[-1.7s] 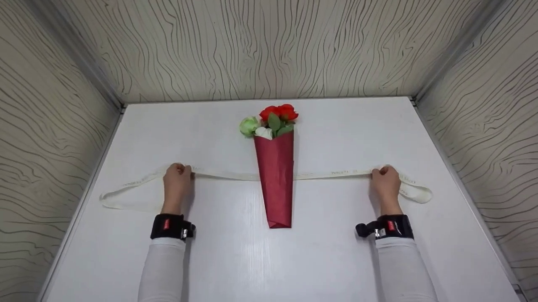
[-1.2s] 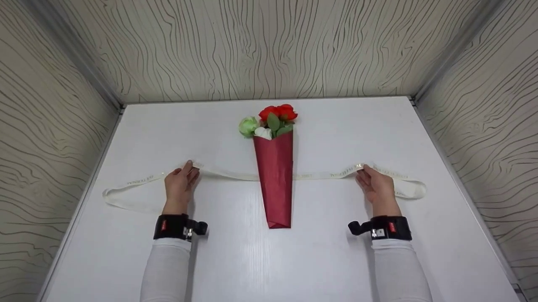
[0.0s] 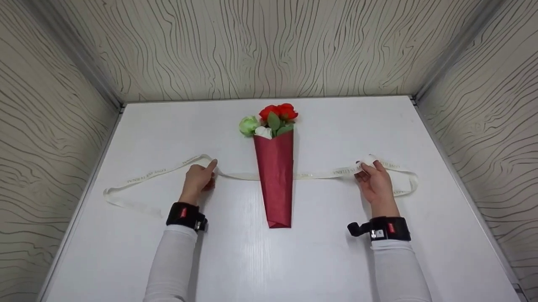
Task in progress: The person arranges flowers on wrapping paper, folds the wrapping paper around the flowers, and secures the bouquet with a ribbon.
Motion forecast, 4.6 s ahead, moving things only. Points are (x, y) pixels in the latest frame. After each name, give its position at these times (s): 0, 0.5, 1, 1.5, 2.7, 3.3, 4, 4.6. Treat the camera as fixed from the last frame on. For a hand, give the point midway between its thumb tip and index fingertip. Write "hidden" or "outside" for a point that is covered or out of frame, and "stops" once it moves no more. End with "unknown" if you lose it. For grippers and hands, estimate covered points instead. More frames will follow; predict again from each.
cream printed ribbon: (257, 177) (257, 177) (257, 177) (257, 177) (257, 175) (255, 174) (264, 162) (271, 162)
left hand: (221, 176) (215, 179) (194, 168) (179, 165) (220, 123) (266, 127) (284, 139) (284, 141)
right hand: (373, 168) (376, 169) (384, 164) (401, 158) (374, 114) (308, 112) (284, 129) (283, 141)

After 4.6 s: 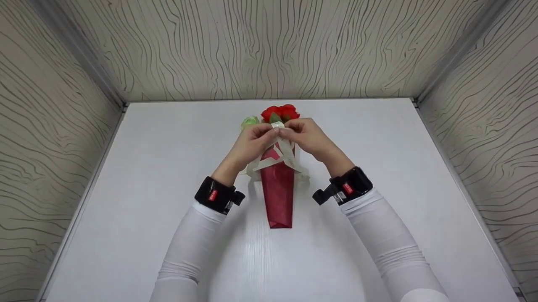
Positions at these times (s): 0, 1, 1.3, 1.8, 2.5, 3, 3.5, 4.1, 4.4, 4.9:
cream printed ribbon: (273, 162) (274, 161) (275, 166) (277, 167) (277, 170) (277, 161) (279, 144) (278, 165) (277, 168) (277, 170)
left hand: (286, 141) (273, 143) (272, 143) (275, 154) (277, 155) (265, 154) (236, 151) (205, 157) (190, 160) (176, 168)
right hand: (286, 141) (295, 138) (292, 139) (292, 137) (295, 144) (312, 145) (345, 142) (365, 151) (375, 159) (380, 171)

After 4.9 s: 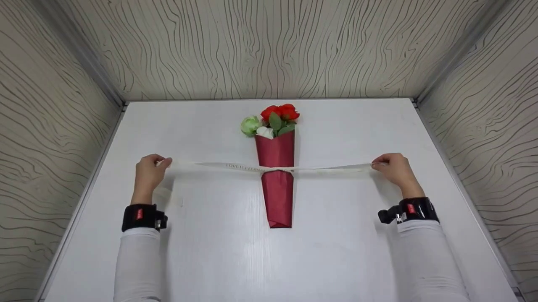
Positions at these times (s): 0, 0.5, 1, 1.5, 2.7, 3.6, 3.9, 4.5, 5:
flower bouquet in red wrapping paper: (276, 159) (277, 159) (281, 160) (286, 158) (287, 159) (287, 159) (287, 163) (274, 161) (273, 160)
cream printed ribbon: (277, 169) (278, 172) (280, 172) (284, 173) (285, 173) (285, 172) (286, 177) (276, 175) (275, 175)
left hand: (175, 167) (171, 178) (163, 184) (159, 188) (199, 172) (259, 192) (258, 203) (247, 196) (248, 189)
right hand: (379, 171) (381, 180) (392, 176) (407, 172) (370, 172) (328, 181) (328, 172) (316, 173) (312, 183)

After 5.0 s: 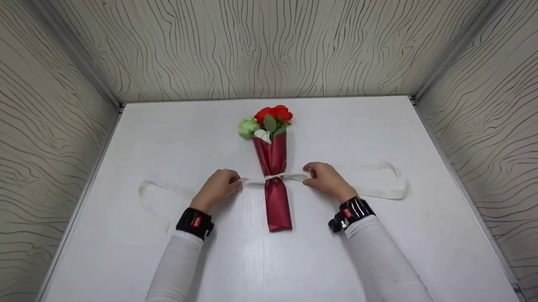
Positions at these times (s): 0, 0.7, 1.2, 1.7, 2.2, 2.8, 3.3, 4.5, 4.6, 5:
left hand: (247, 192) (244, 193) (241, 193) (246, 198) (258, 200) (278, 178) (278, 169) (272, 174) stops
right hand: (311, 184) (316, 186) (318, 183) (317, 186) (317, 186) (317, 186) (316, 186) (363, 184) (365, 185) (362, 181)

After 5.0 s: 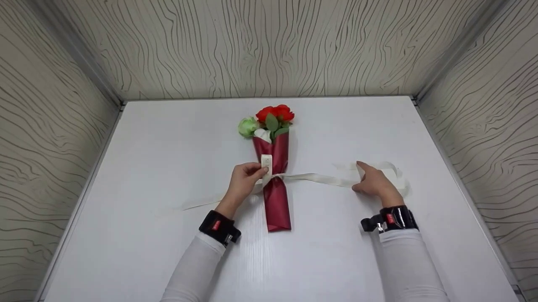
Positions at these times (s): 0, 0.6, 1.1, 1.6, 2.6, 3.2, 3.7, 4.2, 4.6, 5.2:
left hand: (273, 176) (273, 177) (277, 180) (276, 179) (269, 179) (273, 175) (255, 165) (237, 176) (230, 172) (205, 144)
right hand: (362, 182) (359, 185) (365, 182) (357, 152) (268, 151) (275, 163) (288, 166) (296, 163) stops

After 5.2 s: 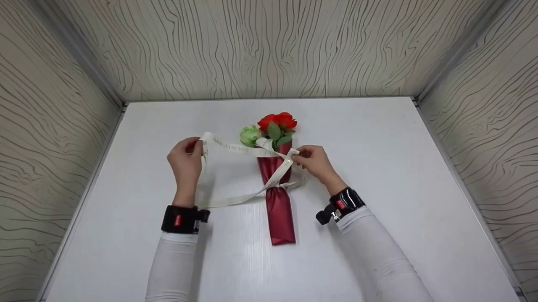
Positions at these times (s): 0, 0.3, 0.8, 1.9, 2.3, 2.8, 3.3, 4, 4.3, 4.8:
left hand: (206, 146) (193, 139) (226, 137) (302, 199) (281, 172) (281, 172) (275, 173) (272, 174) stops
right hand: (298, 163) (299, 161) (296, 161) (295, 162) (291, 162) (292, 170) (311, 211) (353, 171) (362, 172) (374, 184)

